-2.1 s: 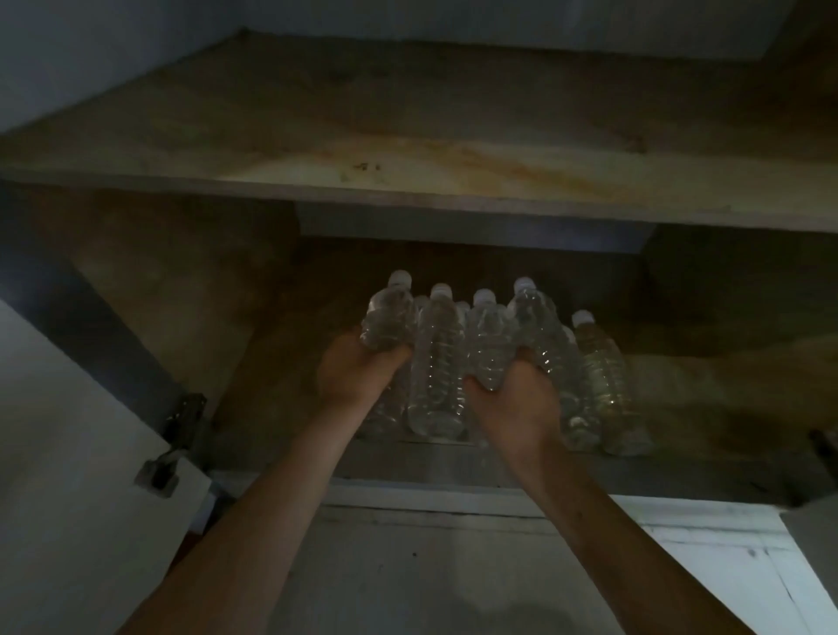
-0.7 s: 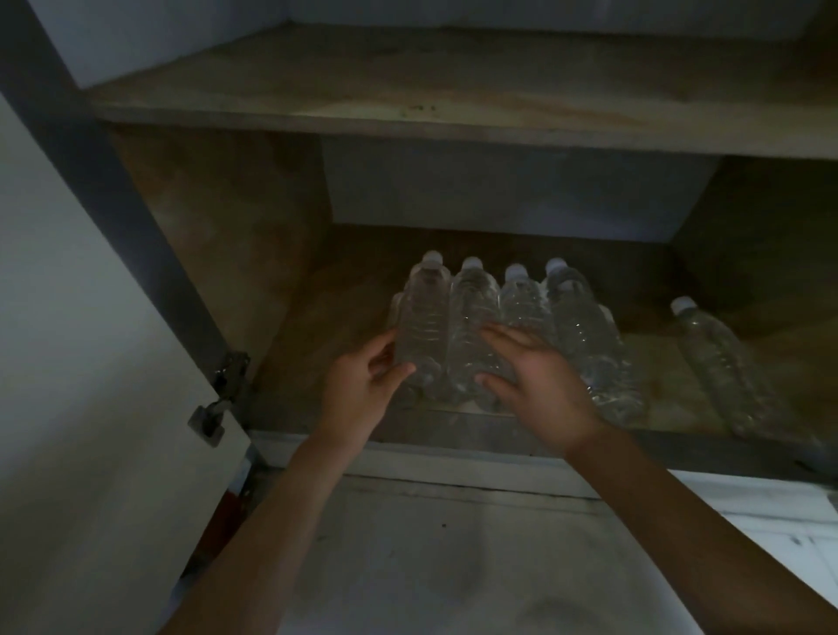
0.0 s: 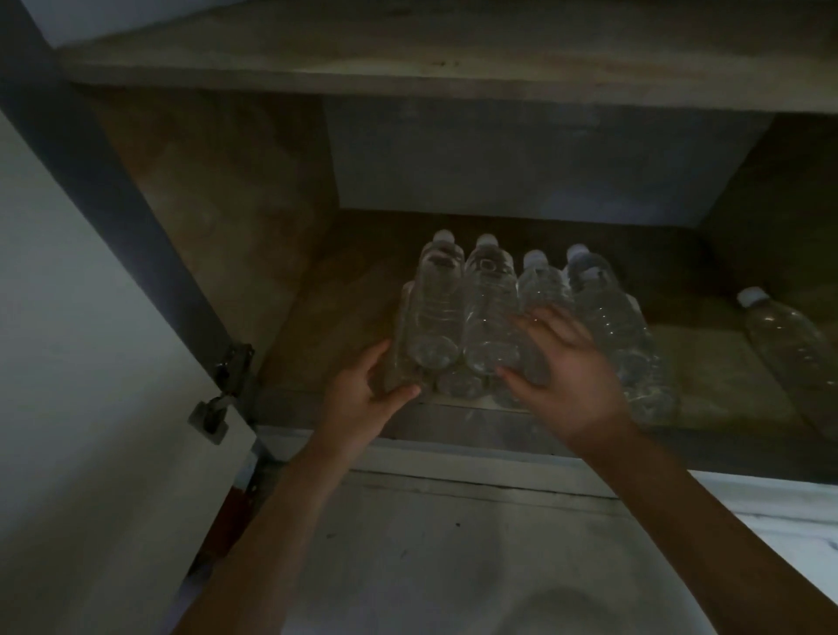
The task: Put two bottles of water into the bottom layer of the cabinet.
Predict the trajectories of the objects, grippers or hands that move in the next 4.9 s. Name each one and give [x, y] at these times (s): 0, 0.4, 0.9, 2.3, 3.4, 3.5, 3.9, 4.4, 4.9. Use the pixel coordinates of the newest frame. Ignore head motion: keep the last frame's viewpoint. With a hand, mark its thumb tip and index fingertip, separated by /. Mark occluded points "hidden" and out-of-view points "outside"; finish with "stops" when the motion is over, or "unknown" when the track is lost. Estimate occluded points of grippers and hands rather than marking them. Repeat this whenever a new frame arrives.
clear plastic water bottle: [546, 312] [544, 319] [543, 313] [553, 312] [556, 301] [557, 302] [560, 297] [575, 305] [575, 305]
clear plastic water bottle: [608, 317] [608, 317] [608, 317] [605, 315] [602, 314] [604, 315] [609, 321] [628, 316] [619, 311]
left hand: [428, 384]/[397, 336] [418, 383]/[398, 340] [420, 372]/[404, 332] [516, 393]/[493, 313] [554, 362]/[556, 307] [551, 362]/[554, 306] [550, 362]/[555, 307] [632, 373]/[628, 321] [661, 382]/[659, 339]
right hand: [499, 367]/[513, 313] [515, 384]/[539, 323] [514, 365]/[539, 308] [573, 397]/[634, 330] [620, 358]/[627, 317] [624, 359]/[626, 323] [638, 365]/[640, 329] [708, 379]/[714, 347] [800, 380]/[824, 354]

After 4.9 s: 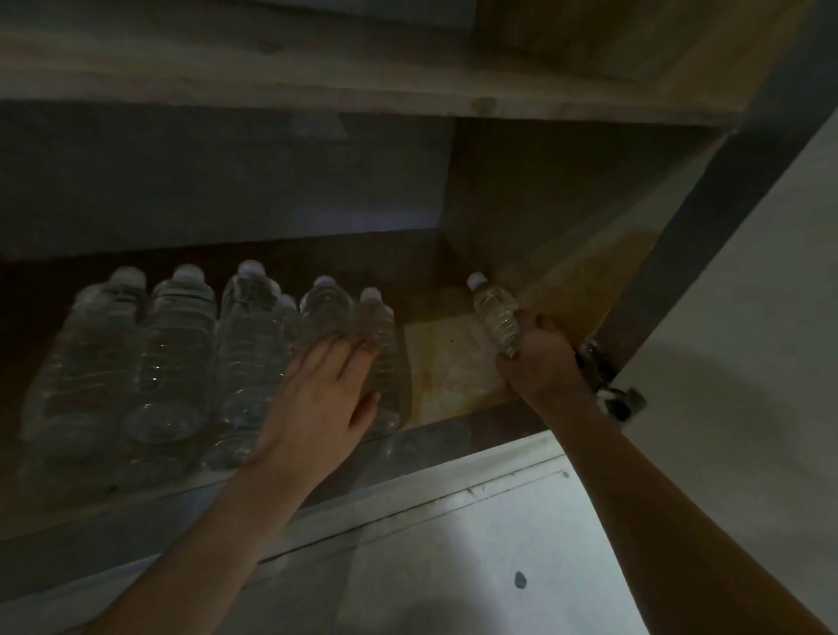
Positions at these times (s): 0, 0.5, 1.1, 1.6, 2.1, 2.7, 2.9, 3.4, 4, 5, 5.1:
clear plastic water bottle: [249, 347] [249, 347] [249, 347] [249, 347] [245, 331] [232, 333] stops
clear plastic water bottle: [327, 330] [333, 336] [341, 347] [339, 349] [334, 359] [315, 334] [308, 338] stops
clear plastic water bottle: [503, 322] [464, 351] [459, 354] [435, 347] [439, 349] [376, 339] [376, 347] [376, 347] [387, 353] stops
left hand: [374, 395]/[368, 350] [351, 398]/[336, 342] [352, 416]/[355, 387] [338, 418]/[331, 409] [298, 384]/[272, 339] [279, 396]/[250, 326] [277, 396]/[250, 322] [286, 429]/[256, 353] [297, 434]/[258, 354] [306, 396]/[299, 347] [307, 395]/[300, 347]
right hand: [500, 351]/[516, 322] [457, 373]/[467, 355] [445, 362]/[460, 344] [426, 364]/[438, 338] [444, 360]/[456, 356] [324, 352]/[334, 324] [295, 373]/[313, 332] [318, 422]/[338, 324] [359, 429]/[359, 376] [389, 384]/[397, 351] [388, 381]/[399, 346]

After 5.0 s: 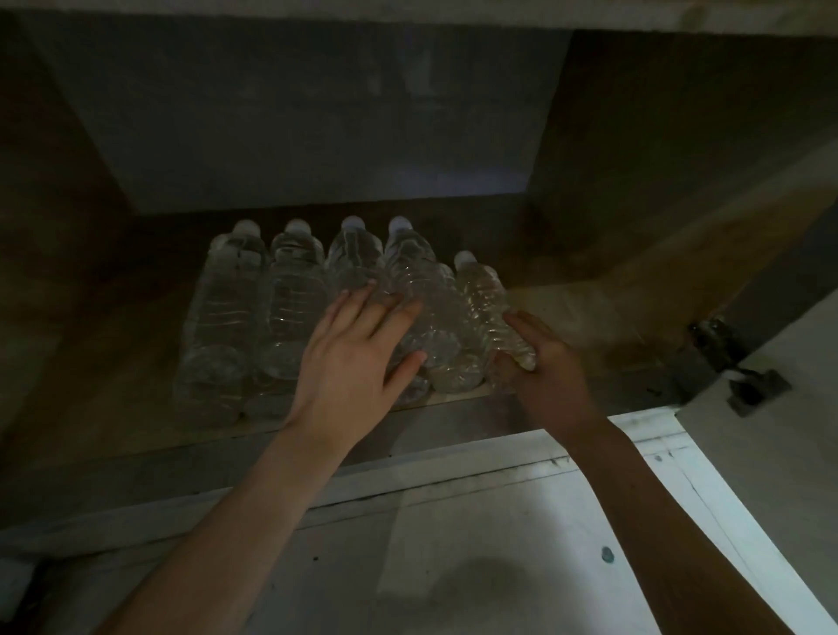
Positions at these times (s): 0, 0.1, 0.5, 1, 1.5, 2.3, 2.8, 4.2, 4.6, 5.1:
clear plastic water bottle: [227, 304] [227, 304] [227, 304] [227, 304] [227, 304] [227, 304] [227, 304] [215, 303] [211, 306] [195, 288]
left hand: [417, 349]/[409, 302] [418, 348]/[410, 302] [417, 347]/[409, 302] [418, 348]/[410, 302] [416, 349]/[394, 305] [381, 349]/[355, 288] [374, 349]/[354, 289] [247, 364]/[217, 299] [246, 362]/[219, 301] [243, 355]/[231, 315]
right hand: [490, 346]/[497, 315] [489, 343]/[498, 310] [468, 366]/[468, 314] [463, 383]/[466, 328] [483, 350]/[488, 300] [415, 331]/[418, 268] [400, 340]/[406, 279] [305, 358]/[299, 296] [300, 355]/[304, 295] [343, 337]/[354, 295]

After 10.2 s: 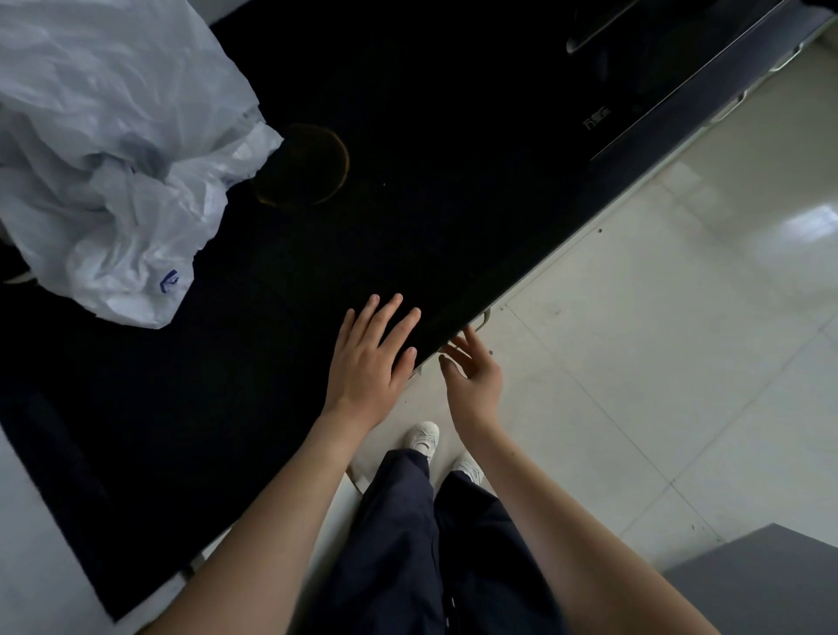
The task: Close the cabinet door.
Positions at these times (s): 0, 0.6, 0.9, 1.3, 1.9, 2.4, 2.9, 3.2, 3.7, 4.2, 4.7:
pale green cabinet door: [511, 293] [485, 356] stops
pale green cabinet door: [327, 537] [327, 537] [327, 537] [327, 537] [327, 537] [303, 622] [329, 552] [358, 499] [351, 457] [343, 438] [336, 441]
left hand: [408, 345]/[411, 310] [408, 341]/[408, 310] [390, 282]/[390, 249] [303, 328]/[283, 289] outside outside outside [407, 535]/[371, 546] [404, 459]/[359, 486] [382, 408]/[334, 439] [381, 395]/[335, 427]
right hand: [448, 363]/[466, 325] [463, 357]/[474, 322] [480, 284]/[488, 236] [388, 293]/[381, 249] [287, 522]/[247, 502] [296, 506]/[260, 508] [332, 467]/[289, 478] [364, 412]/[316, 422] [377, 388]/[326, 387] stops

